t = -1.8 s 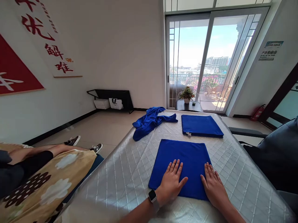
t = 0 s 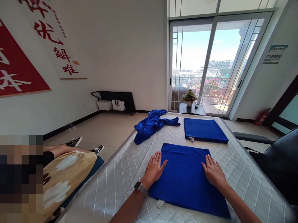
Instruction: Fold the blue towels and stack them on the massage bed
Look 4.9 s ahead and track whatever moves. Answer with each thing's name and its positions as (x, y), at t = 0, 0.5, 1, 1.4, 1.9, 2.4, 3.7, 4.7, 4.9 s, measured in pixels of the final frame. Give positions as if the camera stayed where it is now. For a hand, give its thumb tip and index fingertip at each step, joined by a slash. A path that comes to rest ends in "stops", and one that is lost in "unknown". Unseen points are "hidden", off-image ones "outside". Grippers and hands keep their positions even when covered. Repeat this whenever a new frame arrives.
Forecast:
left hand: (166, 161)/(161, 152) (176, 157)/(170, 148) (193, 153)/(188, 146) (170, 148)/(165, 142) (170, 148)/(164, 142) (208, 159)/(204, 151) (174, 150)/(169, 143) (175, 155)/(169, 147) (171, 155)/(164, 147)
right hand: (203, 164)/(205, 155) (201, 154)/(204, 148) (201, 155)/(204, 148) (202, 155)/(204, 147) (201, 156)/(203, 148) (203, 158)/(203, 150) (202, 159)/(204, 152) stops

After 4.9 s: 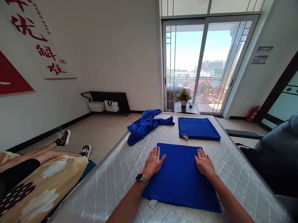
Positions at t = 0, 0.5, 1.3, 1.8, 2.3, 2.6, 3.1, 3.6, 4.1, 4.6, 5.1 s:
left hand: (165, 155)/(158, 147) (173, 152)/(166, 146) (166, 148)/(163, 143) (168, 147)/(163, 142) (202, 156)/(199, 149) (178, 150)/(175, 144) unknown

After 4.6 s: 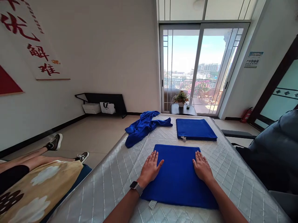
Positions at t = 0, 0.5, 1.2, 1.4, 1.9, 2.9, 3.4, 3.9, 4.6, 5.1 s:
left hand: (165, 161)/(159, 152) (163, 161)/(157, 152) (192, 175)/(189, 162) (171, 175)/(167, 162) (162, 178)/(158, 163) (154, 195)/(149, 176) (197, 180)/(194, 165) (167, 172)/(161, 159) (186, 160)/(181, 151) (176, 150)/(171, 144)

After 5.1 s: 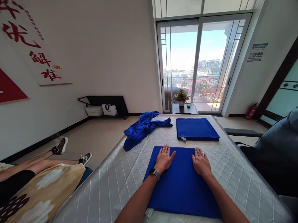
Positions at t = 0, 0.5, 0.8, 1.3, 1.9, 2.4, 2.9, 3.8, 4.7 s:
left hand: (175, 153)/(170, 146) (164, 152)/(158, 146) (164, 152)/(158, 146) (164, 153)/(158, 146) (164, 153)/(158, 146) (164, 152)/(158, 146) (164, 152)/(158, 146) (168, 155)/(164, 148) (160, 154)/(157, 148)

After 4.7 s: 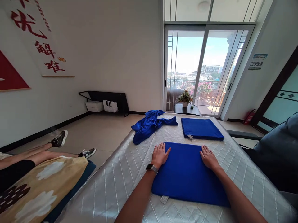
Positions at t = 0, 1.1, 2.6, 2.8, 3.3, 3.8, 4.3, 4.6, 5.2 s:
left hand: (170, 148)/(166, 143) (184, 147)/(180, 142) (189, 146)/(184, 141) (207, 154)/(202, 147) (173, 152)/(166, 145) (172, 152)/(165, 145) (210, 167)/(205, 156) (190, 168)/(185, 156) (173, 171)/(166, 159)
right hand: (201, 152)/(202, 146) (201, 151)/(202, 145) (201, 151)/(202, 145) (202, 153)/(201, 146) (201, 152)/(202, 146) (203, 160)/(204, 152) (204, 164)/(204, 155) (204, 163)/(205, 155) (206, 175)/(206, 164)

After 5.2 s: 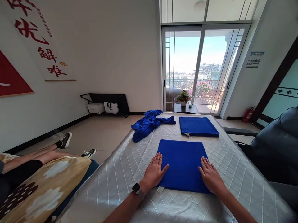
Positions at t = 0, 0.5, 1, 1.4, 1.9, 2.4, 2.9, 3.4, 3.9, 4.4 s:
blue square towel: (182, 163) (182, 163) (182, 163) (182, 163) (182, 161) (183, 160) (209, 177) (204, 106) (196, 122) (196, 122)
left hand: (168, 166)/(163, 155) (205, 179)/(201, 163) (161, 181)/(160, 166) (154, 187)/(157, 185) (157, 194)/(158, 184) (148, 176)/(153, 172) (164, 135)/(165, 133) (184, 94)/(183, 96) (184, 127)/(185, 128) (184, 129)/(185, 131)
right hand: (199, 169)/(200, 159) (201, 175)/(200, 164) (200, 173)/(201, 162) (214, 194)/(211, 193) (217, 184)/(212, 181) (223, 172)/(216, 166) unknown

